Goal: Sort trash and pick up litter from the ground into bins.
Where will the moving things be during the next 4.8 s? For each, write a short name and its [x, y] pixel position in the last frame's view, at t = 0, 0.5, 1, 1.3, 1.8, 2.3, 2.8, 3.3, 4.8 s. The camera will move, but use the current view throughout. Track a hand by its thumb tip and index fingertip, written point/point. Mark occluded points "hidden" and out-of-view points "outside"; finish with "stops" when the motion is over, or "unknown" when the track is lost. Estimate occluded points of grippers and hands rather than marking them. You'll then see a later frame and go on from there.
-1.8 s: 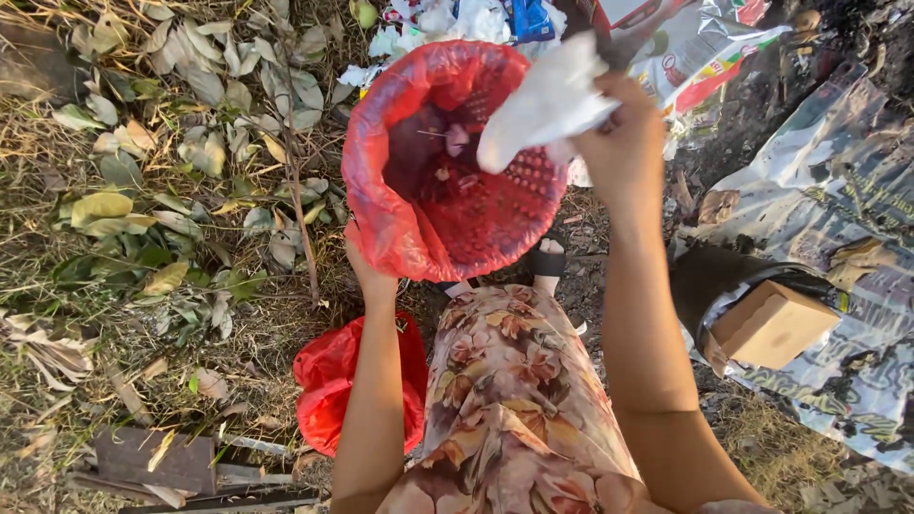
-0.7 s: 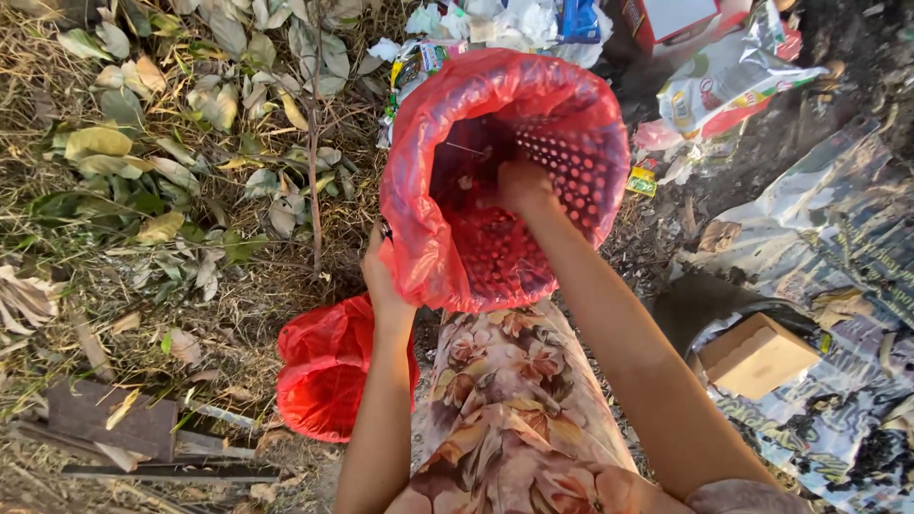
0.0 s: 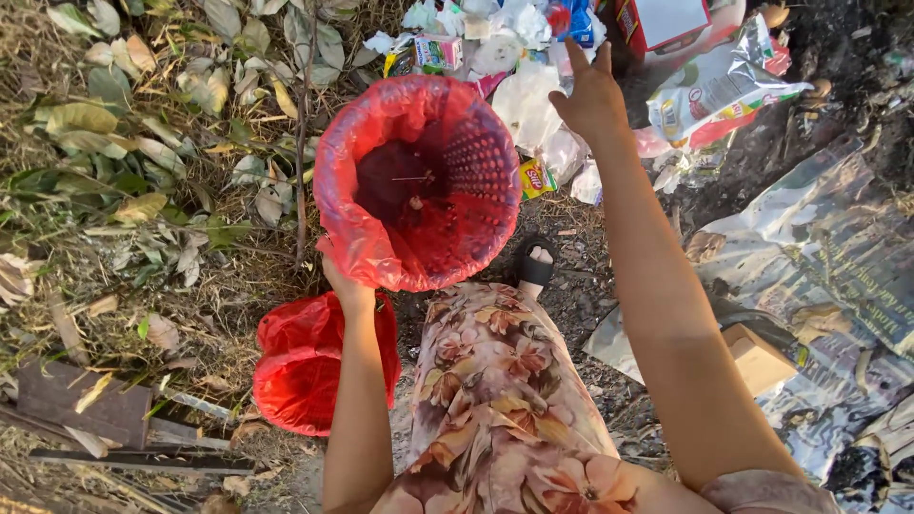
perforated basket with red liner: [417, 183] [441, 192] [249, 355] [248, 451] [293, 448] [319, 417] [333, 409] stops
teal lighter: hidden hidden [255, 455] outside [324, 492] [346, 438] [339, 375] [434, 321] [505, 173]
large silver and red snack bag: [718, 89] [718, 89] [718, 89] [718, 89] [718, 89] [718, 89] [718, 89] [718, 89] [671, 131]
left hand: [353, 240]/[344, 224] [384, 292]/[373, 282] [267, 429]/[231, 450] [277, 494]/[268, 509] [323, 481]/[324, 490] [347, 435]/[343, 434] [338, 367]/[349, 368] [452, 318]/[441, 317] [523, 170]/[514, 170]
right hand: [550, 100]/[570, 48] [521, 185]/[529, 151] [349, 315]/[341, 282] [290, 403]/[274, 378] [307, 408]/[291, 383] [349, 373]/[331, 349] [344, 356]/[348, 347] [490, 313]/[488, 317] [664, 150]/[679, 160]

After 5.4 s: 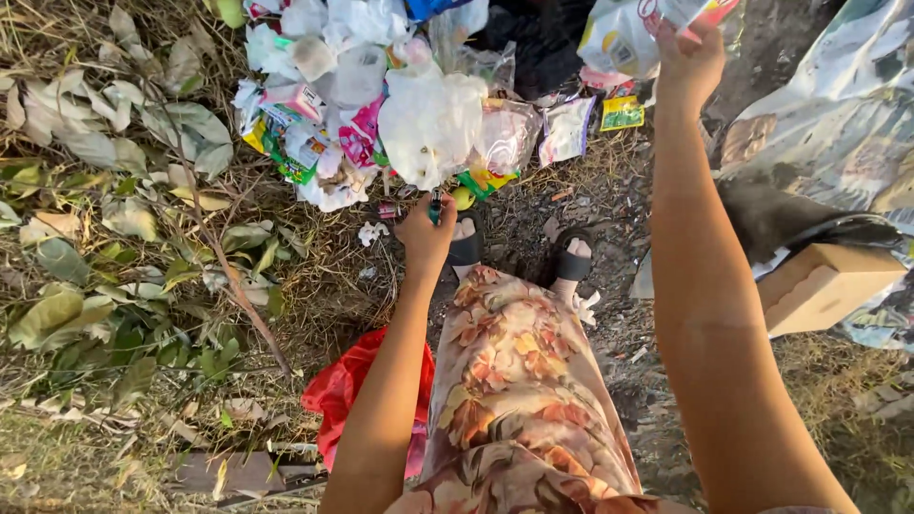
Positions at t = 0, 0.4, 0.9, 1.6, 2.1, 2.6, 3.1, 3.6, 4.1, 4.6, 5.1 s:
teal lighter: [434, 210] [428, 225] [443, 229] [465, 243] [451, 240] [447, 235] [489, 248] [657, 303] [779, 343] [841, 350] [795, 306]
large silver and red snack bag: [650, 31] [630, 33] [640, 49] [625, 86] [631, 78] [629, 63] [625, 47] stops
brown cardboard food box: [828, 288] [828, 288] [828, 288] [828, 288] [828, 288] [828, 288] [828, 288] [846, 305] outside [888, 352] [883, 340]
left hand: [453, 203]/[447, 205] [448, 216]/[441, 217] [462, 219]/[452, 224] [483, 233]/[477, 242] [468, 230]/[464, 236] [465, 227]/[460, 233] [512, 243]/[503, 245] [676, 304]/[660, 299] [803, 354]/[780, 342] [853, 381]/[848, 314] [800, 331]/[808, 283]
right hand: [666, 29]/[686, 21] [635, 30]/[661, 23] [636, 78]/[643, 75] [623, 110]/[628, 93] [644, 62]/[650, 63] unknown

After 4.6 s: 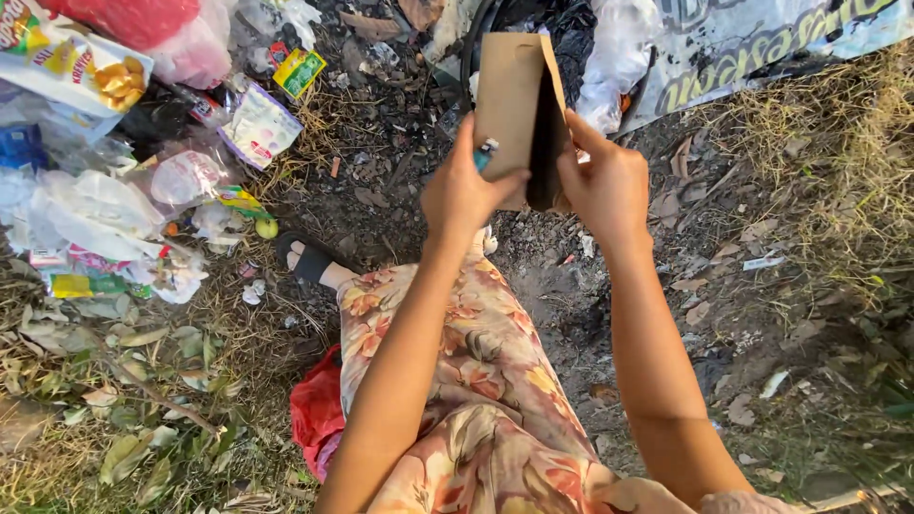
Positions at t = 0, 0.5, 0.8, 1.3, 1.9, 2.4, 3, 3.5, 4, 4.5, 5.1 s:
teal lighter: [484, 154] [420, 144] [411, 157] [404, 197] [341, 243] [323, 269] [316, 270] [312, 277] [289, 360] [284, 300] [328, 271]
brown cardboard food box: [518, 121] [509, 110] [521, 106] [497, 119] [431, 123] [408, 146] [372, 144] [335, 120] [218, 278] [234, 278] [249, 273]
small clear bag of green leftovers: hidden [490, 143] [490, 143] [506, 144] [402, 149] [337, 183] [368, 230] hidden hidden hidden hidden
black bucket: [550, 29] [550, 29] [550, 29] [550, 29] [550, 29] [550, 29] [550, 29] [550, 29] [550, 29] [550, 29] [515, 94]
left hand: [523, 177]/[464, 112] [455, 161]/[411, 113] [444, 162]/[426, 148] [430, 193]/[427, 187] [366, 233]/[368, 237] [349, 258]/[346, 267] [330, 259]/[337, 260] [313, 255]/[328, 252] [257, 355]/[274, 335] [253, 300]/[274, 283] [310, 253]/[326, 248]
right hand: [569, 149]/[573, 113] [590, 109]/[587, 83] [584, 93]/[584, 86] [529, 168]/[531, 115] [466, 150]/[465, 109] [416, 183]/[424, 136] [425, 167]/[440, 162] [340, 8]/outside [404, 221]/[403, 214] [490, 159]/[498, 135] [520, 145]/[528, 143]

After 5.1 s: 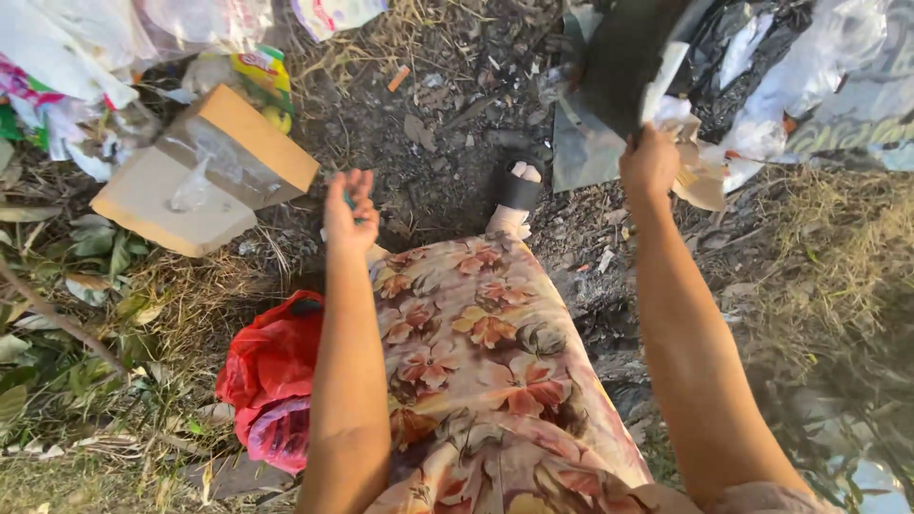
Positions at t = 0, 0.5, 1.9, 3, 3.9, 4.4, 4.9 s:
teal lighter: [348, 198] [309, 204] hidden [80, 195] [209, 179] [210, 224] [211, 272]
black bucket: [685, 71] [465, 97] [393, 166] [393, 166] [426, 160] [412, 161] [244, 167]
bunch of black and white plastic bags: [764, 64] [764, 64] [386, 158] [67, 161] [155, 175] [162, 170] [133, 190]
left hand: [334, 169]/[353, 168] [322, 180]/[326, 198] [349, 202]/[356, 194] [104, 206]/[38, 175] [226, 202]/[224, 196] [227, 192]/[211, 174] [223, 256]/[248, 261]
right hand: [631, 131]/[639, 132] [518, 212]/[508, 203] [416, 187]/[387, 170] [123, 208]/[51, 136] [458, 255]/[449, 241] [447, 247]/[435, 234] [263, 259]/[230, 253]

